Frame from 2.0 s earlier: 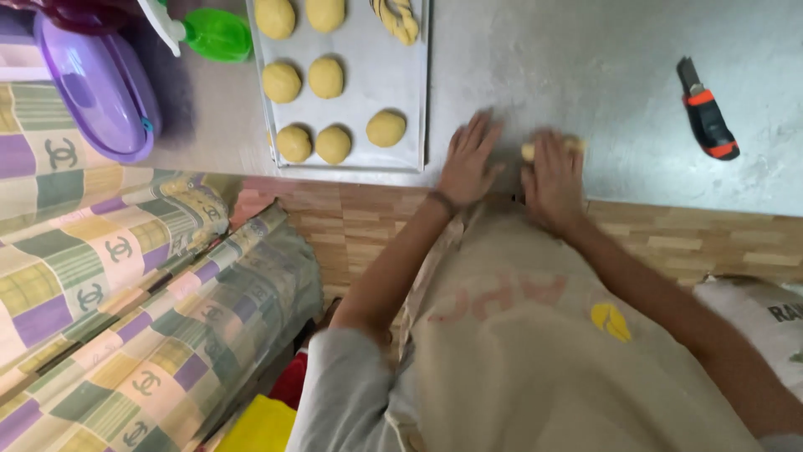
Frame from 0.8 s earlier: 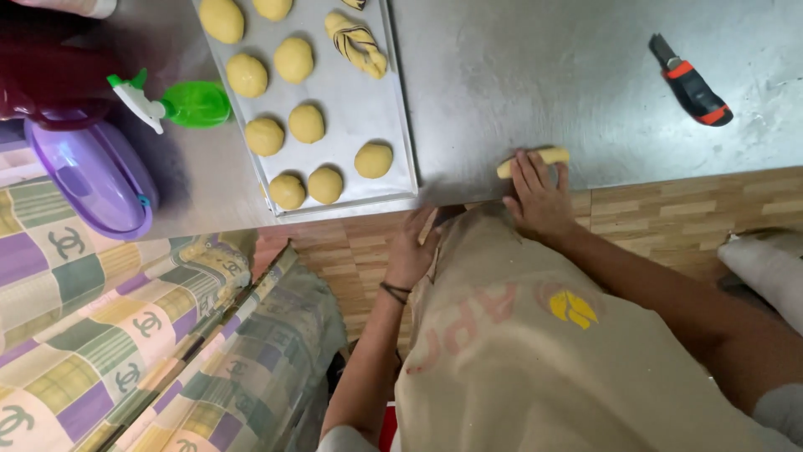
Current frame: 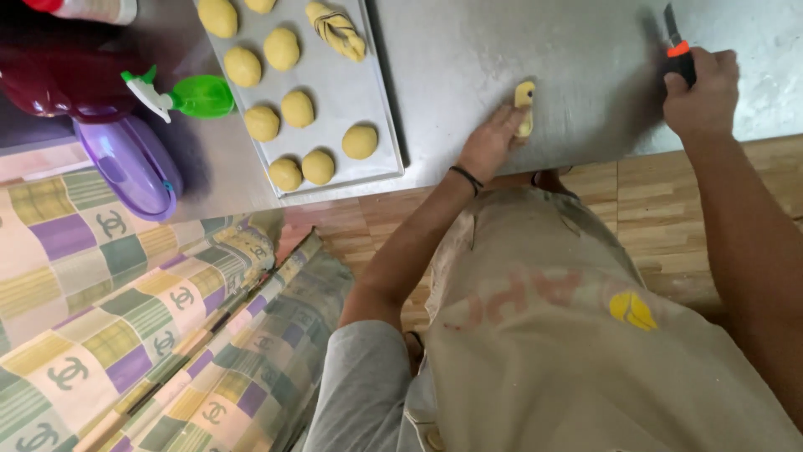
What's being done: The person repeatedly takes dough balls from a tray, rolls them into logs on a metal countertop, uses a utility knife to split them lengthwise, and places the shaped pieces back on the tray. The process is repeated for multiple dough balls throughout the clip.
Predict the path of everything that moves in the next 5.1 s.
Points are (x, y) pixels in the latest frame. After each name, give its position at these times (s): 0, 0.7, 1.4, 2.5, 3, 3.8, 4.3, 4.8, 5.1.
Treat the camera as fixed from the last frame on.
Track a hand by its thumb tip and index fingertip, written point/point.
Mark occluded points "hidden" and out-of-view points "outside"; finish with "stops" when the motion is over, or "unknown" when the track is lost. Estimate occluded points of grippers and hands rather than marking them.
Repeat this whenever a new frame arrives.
black and orange utility knife: (681, 58) (584, 135) (564, 132) (631, 58) (631, 58) (631, 58) (631, 58) (649, 78) (706, 33)
yellow dough piece with dark filling: (523, 109) (544, 88) (545, 94) (628, 105) (574, 134) (341, 88) stops
yellow dough piece with dark filling: (260, 4) (260, 4) (260, 4) (260, 4) hidden hidden hidden hidden (513, 70)
left hand: (524, 138)/(528, 103) (535, 98)/(537, 75) (534, 103)/(540, 74) (616, 76)/(605, 60) (534, 76)/(536, 78) (349, 60)/(347, 66) (359, 58)/(322, 30) unknown
right hand: (672, 76)/(690, 50) (582, 152)/(582, 126) (570, 148)/(562, 124) (596, 114)/(590, 95) (612, 65)/(571, 102) (374, 97)/(381, 90) (554, 93)/(574, 48) (644, 105)/(659, 69) (692, 73)/(722, 43)

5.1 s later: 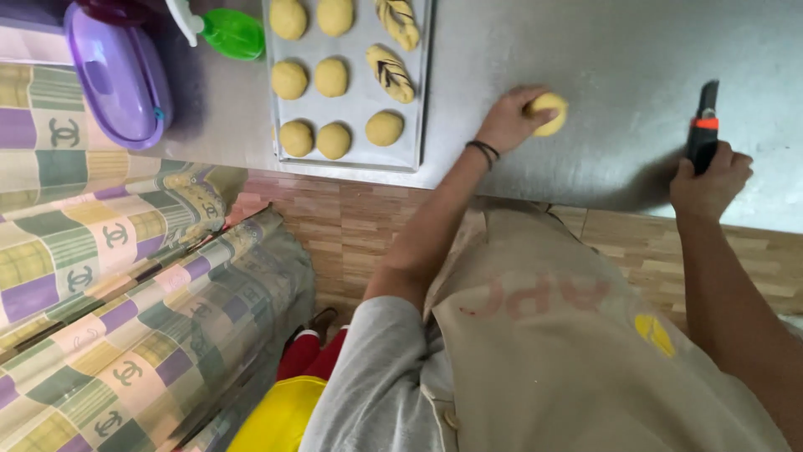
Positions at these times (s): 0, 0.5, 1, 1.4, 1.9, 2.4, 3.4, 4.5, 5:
yellow dough piece with dark filling: (546, 113) (543, 110) (539, 111) (538, 119) (535, 119) (540, 125) (554, 127) (552, 136) (546, 146)
left hand: (549, 108)/(547, 87) (525, 158)/(534, 124) (528, 136)/(539, 93) (518, 146)/(525, 110) (518, 172)/(528, 149) (534, 113)/(536, 98) (522, 140)/(532, 104) (522, 148)/(529, 111) (516, 159)/(526, 122)
right hand: (686, 162)/(716, 145) (543, 170)/(532, 123) (545, 141)/(545, 88) (556, 150)/(549, 102) (536, 168)/(529, 126) (542, 118)/(546, 97) (519, 132)/(535, 112) (520, 142)/(534, 121) (523, 153)/(539, 135)

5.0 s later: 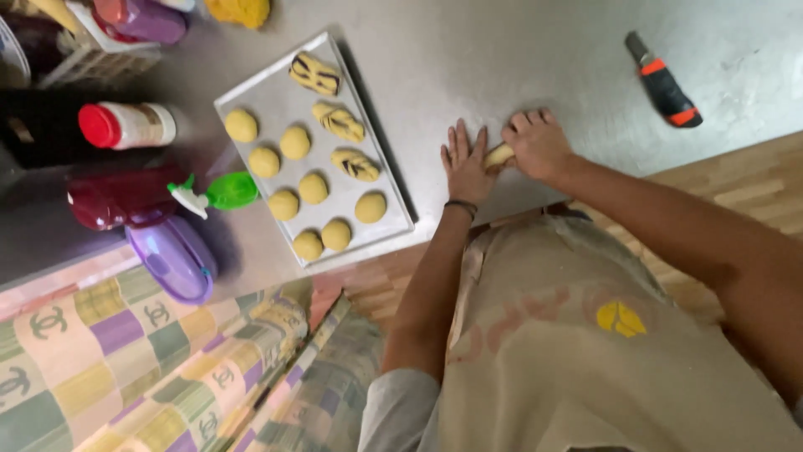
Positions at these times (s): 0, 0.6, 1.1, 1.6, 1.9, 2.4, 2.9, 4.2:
black and orange utility knife: (664, 84) (664, 84) (664, 84) (664, 84) (657, 64) (635, 136) (561, 168) (588, 112)
yellow dough piece with dark filling: (504, 153) (501, 156) (482, 128) (476, 130) (501, 139) (524, 136) (525, 136) (526, 163)
left hand: (501, 166)/(493, 131) (479, 189)/(464, 156) (439, 220)/(422, 194) (475, 144)/(444, 113) (494, 163)/(502, 149) (527, 132)/(522, 116) (521, 142)/(515, 121) (515, 154)/(498, 159)
right hand: (504, 158)/(510, 136) (487, 179)/(486, 146) (453, 138)/(457, 101) (436, 89)/(439, 64) (630, 85)/(672, 42) (631, 143)/(626, 144) (567, 182)/(559, 157) (584, 145)/(581, 117)

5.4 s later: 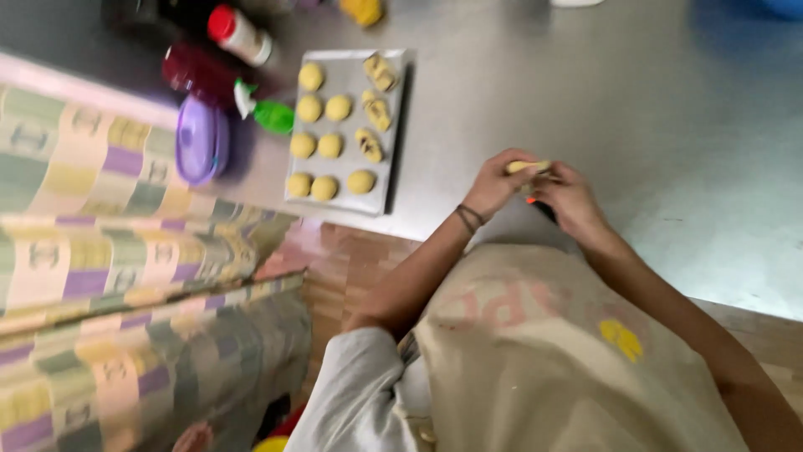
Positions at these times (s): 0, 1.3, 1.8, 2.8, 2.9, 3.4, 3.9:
black and orange utility knife: (542, 207) (542, 207) (557, 200) (576, 193) stops
yellow dough piece with dark filling: (528, 168) (362, 81) (351, 75) (351, 75) (351, 75) hidden hidden
yellow dough piece with dark filling: (338, 108) (338, 108) (369, 117) (490, 175) (486, 186) stops
left hand: (535, 167)/(533, 157) (364, 69)/(359, 74) (382, 112)/(371, 104) (483, 207)/(488, 192) (486, 206)/(491, 188) (487, 207)/(493, 183) (477, 217)/(484, 207)
right hand: (529, 180)/(534, 165) (395, 94)/(393, 84) (561, 223)/(569, 202) (496, 213)/(487, 180) (493, 207)/(491, 174) (497, 198)/(493, 167) (486, 211)/(484, 183)

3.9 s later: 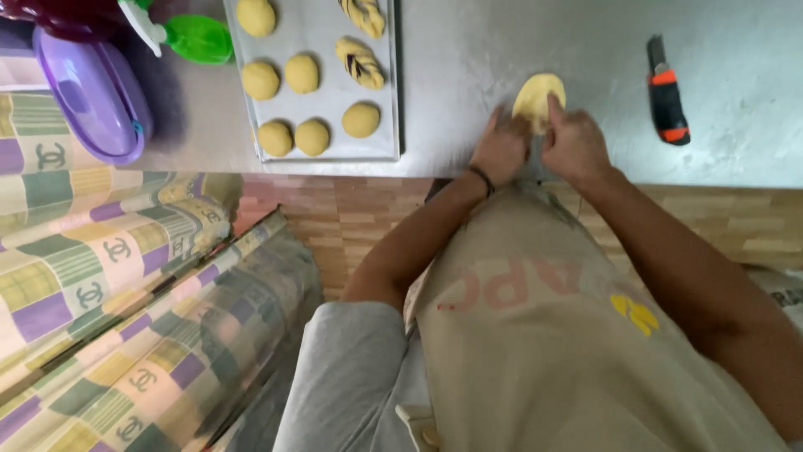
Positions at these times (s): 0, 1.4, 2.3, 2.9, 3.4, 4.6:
yellow dough piece with dark filling: (540, 102) (536, 127) (541, 119) (526, 132) hidden (519, 94)
left hand: (525, 144)/(532, 128) (522, 121)/(540, 84) (528, 132)/(543, 101) (478, 154)/(478, 114) (417, 168)/(408, 128) (494, 112)/(499, 88)
right hand: (545, 139)/(543, 103) (538, 124)/(556, 91) (538, 135)/(550, 113) (508, 148)/(521, 118) (495, 109)/(514, 74) (597, 66)/(651, 31)

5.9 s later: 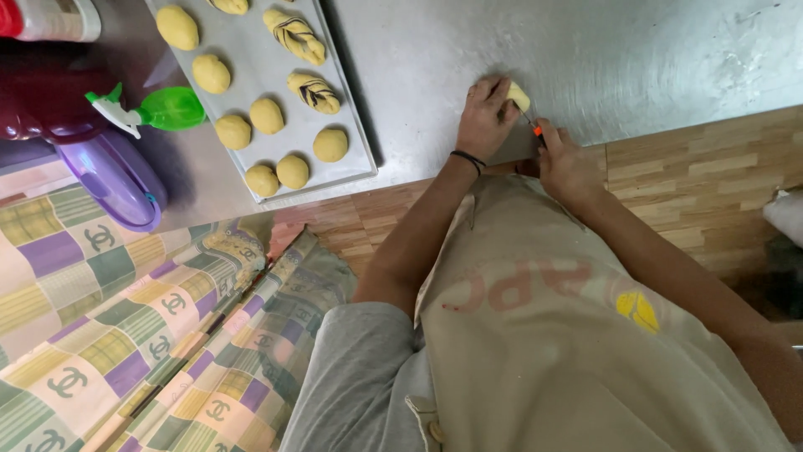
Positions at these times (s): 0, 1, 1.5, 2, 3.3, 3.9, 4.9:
black and orange utility knife: (541, 136) (587, 105) (611, 55) (611, 55) (611, 55) (597, 59) (584, 73)
yellow dough piece with dark filling: (513, 95) (512, 103) (532, 77) (504, 73) (246, 58) (238, 59) hidden
yellow dough ball: (330, 144) (330, 144) (330, 144) (330, 144) (330, 144) (354, 143) (470, 93)
left hand: (509, 103)/(509, 79) (515, 119)/(507, 100) (541, 79)/(532, 58) (491, 50)/(489, 49) (265, 42)/(228, 14) (369, 147)/(343, 140) (480, 129)/(475, 106)
right hand: (543, 152)/(539, 121) (585, 131)/(593, 96) (539, 110)/(536, 84) (521, 75)/(501, 64) (331, 60)/(323, 48) (611, 93)/(611, 51) (497, 123)/(469, 92)

